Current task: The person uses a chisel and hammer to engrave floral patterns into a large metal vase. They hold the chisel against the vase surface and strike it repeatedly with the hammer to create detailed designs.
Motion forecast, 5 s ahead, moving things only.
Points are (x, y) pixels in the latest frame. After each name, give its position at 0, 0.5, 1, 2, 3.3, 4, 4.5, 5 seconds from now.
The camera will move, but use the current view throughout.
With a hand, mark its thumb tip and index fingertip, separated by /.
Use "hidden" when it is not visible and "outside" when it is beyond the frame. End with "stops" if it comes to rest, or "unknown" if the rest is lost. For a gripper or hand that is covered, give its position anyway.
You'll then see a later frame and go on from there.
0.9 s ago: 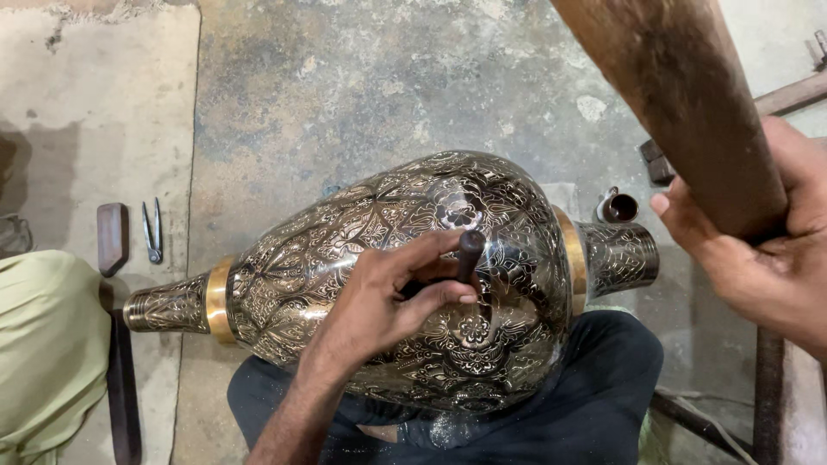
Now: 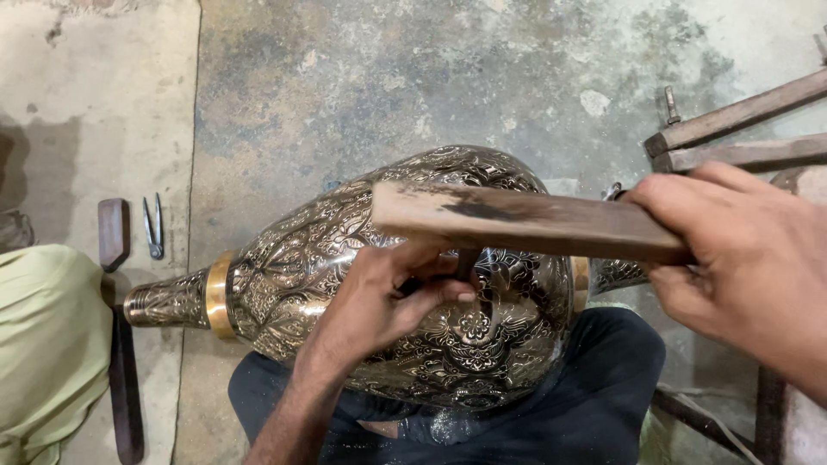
flat wooden mallet stick: (543, 222) (561, 150) (515, 222) (615, 215) (556, 185) (523, 150) (530, 216) (508, 185)
dark metal chisel: (467, 264) (460, 254) (453, 264) (450, 259) (487, 251) (477, 244) (487, 256) (481, 252)
left hand: (462, 287)/(463, 243) (453, 279)/(461, 234) (447, 278)/(451, 241) (467, 268)/(458, 242) (468, 267)/(485, 234) (470, 267)/(476, 234) (472, 272)/(484, 251) (471, 268)/(479, 240)
right hand: (661, 257)/(646, 227) (638, 244)/(633, 216) (627, 241)/(627, 218) (744, 251)/(709, 215) (696, 235)/(688, 211) (701, 235)/(680, 203) (674, 254)/(659, 217) (671, 238)/(665, 210)

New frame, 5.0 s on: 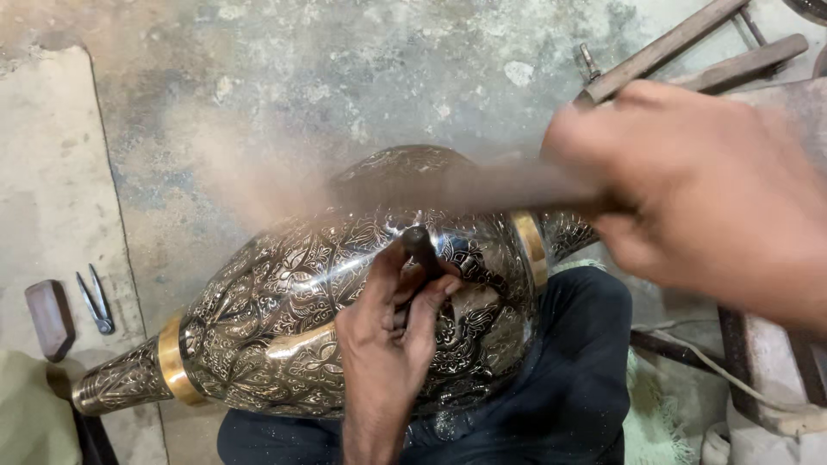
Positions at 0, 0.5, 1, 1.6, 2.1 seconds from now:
flat wooden mallet stick: (433, 185) (450, 226) (400, 208) (451, 228) (407, 118)
dark metal chisel: (425, 256) (437, 266) (425, 260) (445, 268) (439, 261)
left hand: (420, 275)/(420, 245) (417, 280)/(428, 248) (417, 280)/(426, 250) (424, 285)/(440, 255) (419, 283)/(439, 250)
right hand: (596, 201)/(583, 175) (587, 205)/(568, 180) (580, 197)/(551, 173) (586, 216)/(572, 194) (591, 209)/(577, 189)

